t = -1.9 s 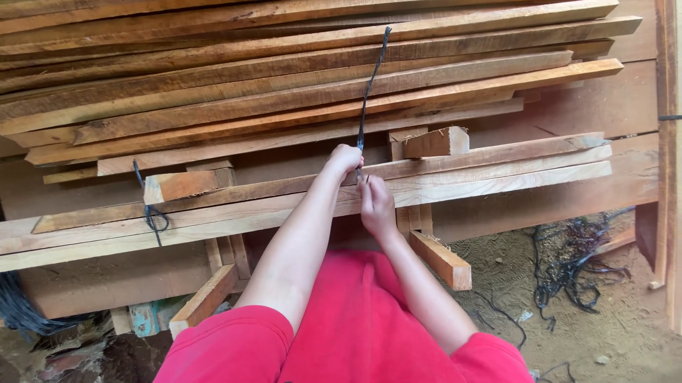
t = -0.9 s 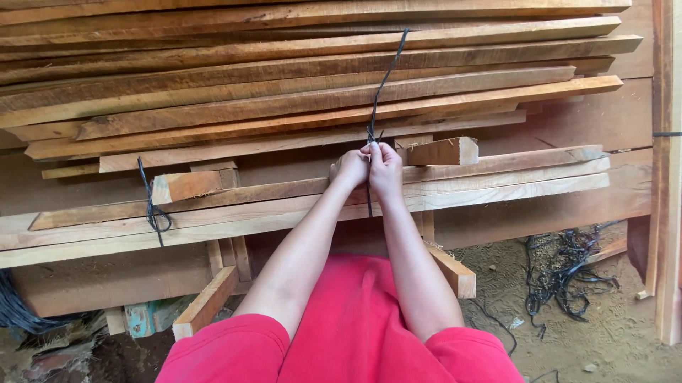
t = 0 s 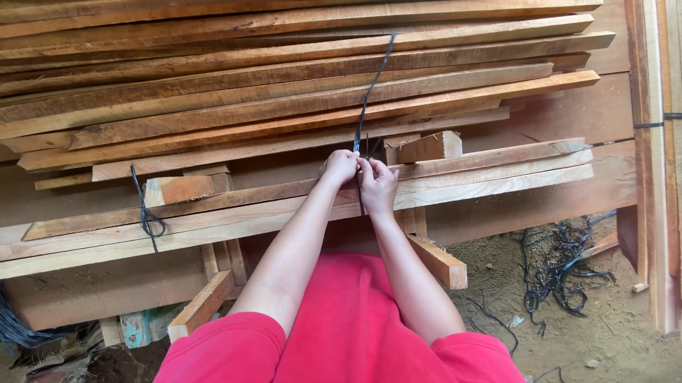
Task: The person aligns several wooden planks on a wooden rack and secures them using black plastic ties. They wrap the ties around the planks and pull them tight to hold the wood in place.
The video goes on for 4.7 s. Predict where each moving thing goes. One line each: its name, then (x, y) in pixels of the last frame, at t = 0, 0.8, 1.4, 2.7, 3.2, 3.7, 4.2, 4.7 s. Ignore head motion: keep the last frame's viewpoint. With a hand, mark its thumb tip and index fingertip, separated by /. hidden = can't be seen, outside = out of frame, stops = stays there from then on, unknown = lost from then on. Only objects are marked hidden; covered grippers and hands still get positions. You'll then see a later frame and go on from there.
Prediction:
black plastic tie: (358, 155) (348, 154) (350, 150) (355, 164) (358, 167) (357, 168) (356, 168) (354, 173)
left hand: (352, 155)/(359, 165) (348, 153)/(353, 162) (351, 137)/(355, 145) (351, 167)/(352, 167) (351, 167)/(353, 167) (351, 167)/(352, 168) (351, 166)/(352, 166) (344, 160)/(343, 161)
right hand: (362, 161)/(358, 162) (364, 159)/(355, 165) (351, 164)/(350, 163) (357, 170)/(350, 161) (360, 169)/(360, 173) (346, 175)/(356, 176) (360, 171)/(364, 171) (364, 188)/(368, 192)

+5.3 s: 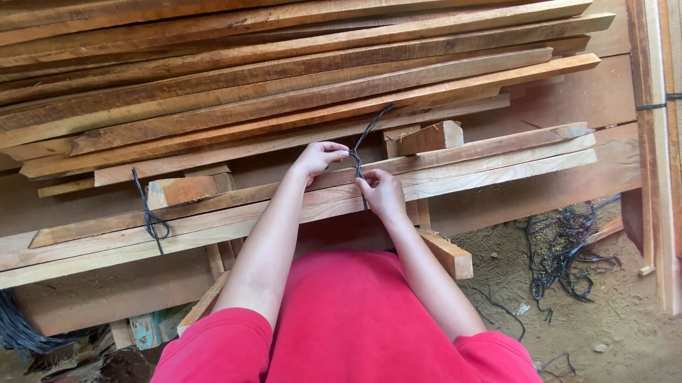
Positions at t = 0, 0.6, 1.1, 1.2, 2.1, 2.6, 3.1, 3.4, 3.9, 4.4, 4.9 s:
right hand: (357, 183)/(363, 178) (370, 174)/(373, 166) (369, 169)/(367, 164) (370, 167)/(368, 160) (360, 179)/(361, 173) (364, 167)/(359, 169) (365, 167)/(358, 170) (364, 172)/(359, 176) (371, 174)/(366, 174) (364, 173)/(360, 175) (365, 175)/(362, 172)

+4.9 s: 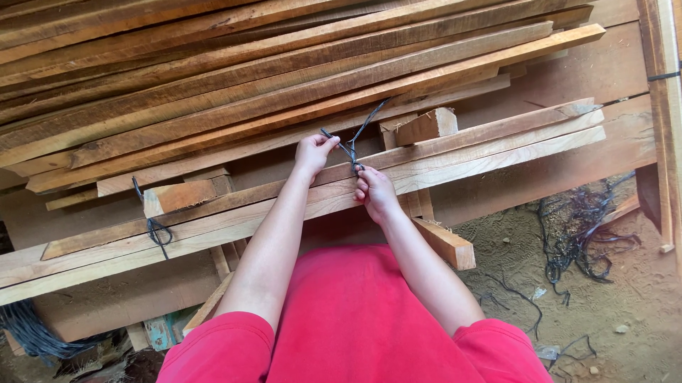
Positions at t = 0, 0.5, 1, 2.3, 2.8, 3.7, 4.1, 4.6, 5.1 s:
bundle of wooden planks: (312, 196) (312, 196) (312, 196) (312, 196) (293, 210) (244, 199) (261, 221) (284, 265) (289, 272)
black plastic tie: (354, 160) (351, 159) (354, 163) (352, 163) (388, 223) stops
left hand: (337, 140)/(338, 144) (339, 142)/(337, 147) (339, 141)/(338, 147) (340, 129)/(343, 133) (288, 185)/(271, 170) (279, 187)/(274, 172) (289, 195)/(276, 181) (291, 247)/(281, 208) (297, 248)/(284, 216)
right hand: (359, 171)/(356, 168) (356, 169)/(357, 168) (362, 168)/(358, 171) (356, 179)/(360, 177) (318, 173)/(326, 161) (295, 196)/(311, 178) (300, 202)/(315, 172) (326, 240)/(320, 207) (327, 246)/(327, 212)

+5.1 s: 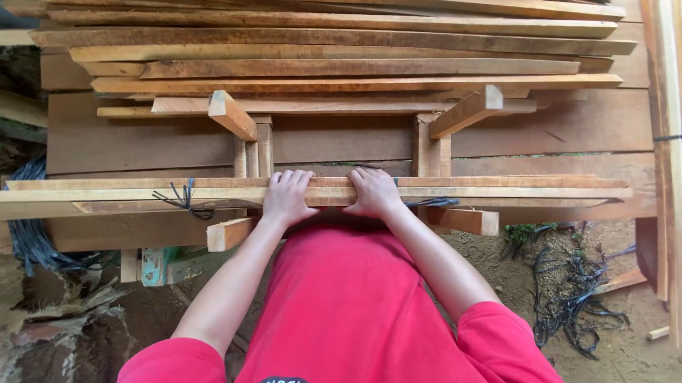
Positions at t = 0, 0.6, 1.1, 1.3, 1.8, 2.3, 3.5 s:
bundle of wooden planks: (328, 194) (323, 189) (322, 191) (325, 191) (322, 191) (319, 191) (304, 169)
left hand: (315, 210)/(310, 174) (320, 199)/(313, 169) (321, 196)/(313, 173) (321, 199)/(314, 171) (294, 207)/(302, 221) (270, 175)/(284, 191) (260, 171)/(282, 173)
right hand: (346, 210)/(352, 177) (344, 202)/(347, 169) (341, 203)/(344, 169) (343, 203)/(345, 169) (343, 208)/(342, 172) (340, 212)/(343, 174) (325, 154)/(342, 151)

